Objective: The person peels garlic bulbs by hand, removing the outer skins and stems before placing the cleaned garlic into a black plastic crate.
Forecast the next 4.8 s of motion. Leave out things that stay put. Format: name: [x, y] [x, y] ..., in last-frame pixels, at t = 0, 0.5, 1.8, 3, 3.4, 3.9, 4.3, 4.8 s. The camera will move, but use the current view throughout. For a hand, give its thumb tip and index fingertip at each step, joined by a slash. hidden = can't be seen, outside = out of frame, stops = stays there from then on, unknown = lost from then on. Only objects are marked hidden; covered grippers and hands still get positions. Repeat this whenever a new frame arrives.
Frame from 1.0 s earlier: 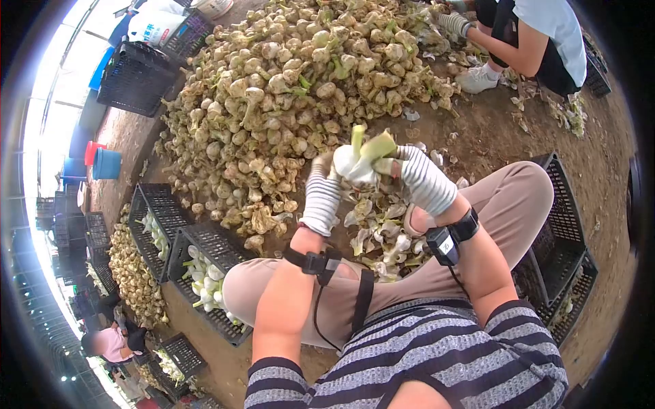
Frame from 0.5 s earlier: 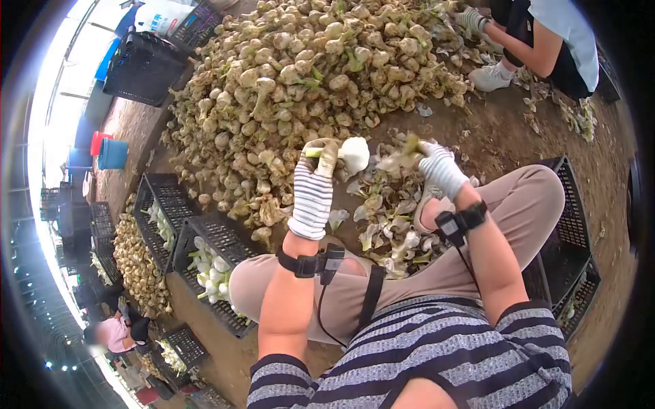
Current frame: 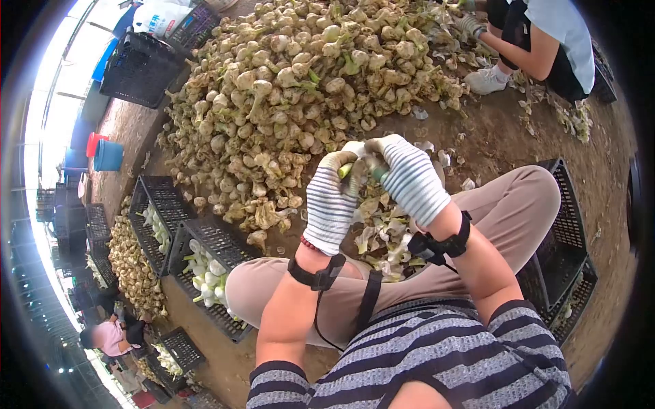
garlic bulb with stem: [353, 153] [353, 156] [331, 159] [302, 190] [330, 172] [344, 179] [349, 178] [358, 196]
garlic bulb with stem: hidden hidden hidden [344, 151] [329, 141] [357, 154] [358, 159] [374, 165]
left hand: [359, 165]/[354, 158] [343, 173]/[344, 169] [308, 164]/[306, 160] [292, 170]/[294, 166] [340, 145]/[323, 135] [366, 174]/[342, 150] [368, 180]/[343, 148] [354, 151]/[355, 148]
right hand: [373, 160]/[371, 149] [405, 156]/[403, 147] [344, 168]/[340, 154] [348, 160]/[346, 145] [356, 150]/[334, 119] [362, 144]/[357, 134] [374, 152]/[365, 147] [398, 161]/[386, 158]

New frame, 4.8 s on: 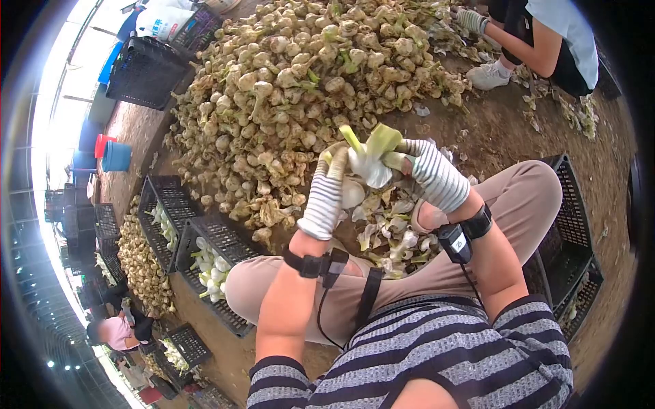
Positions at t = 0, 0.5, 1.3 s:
garlic bulb with stem: [351, 193] [341, 193] [327, 188]
left hand: [346, 149]/[348, 146] [350, 170]/[350, 162] [348, 170]/[346, 158]
right hand: [388, 158]/[378, 156] [419, 138]/[413, 128] [396, 145]/[398, 140]

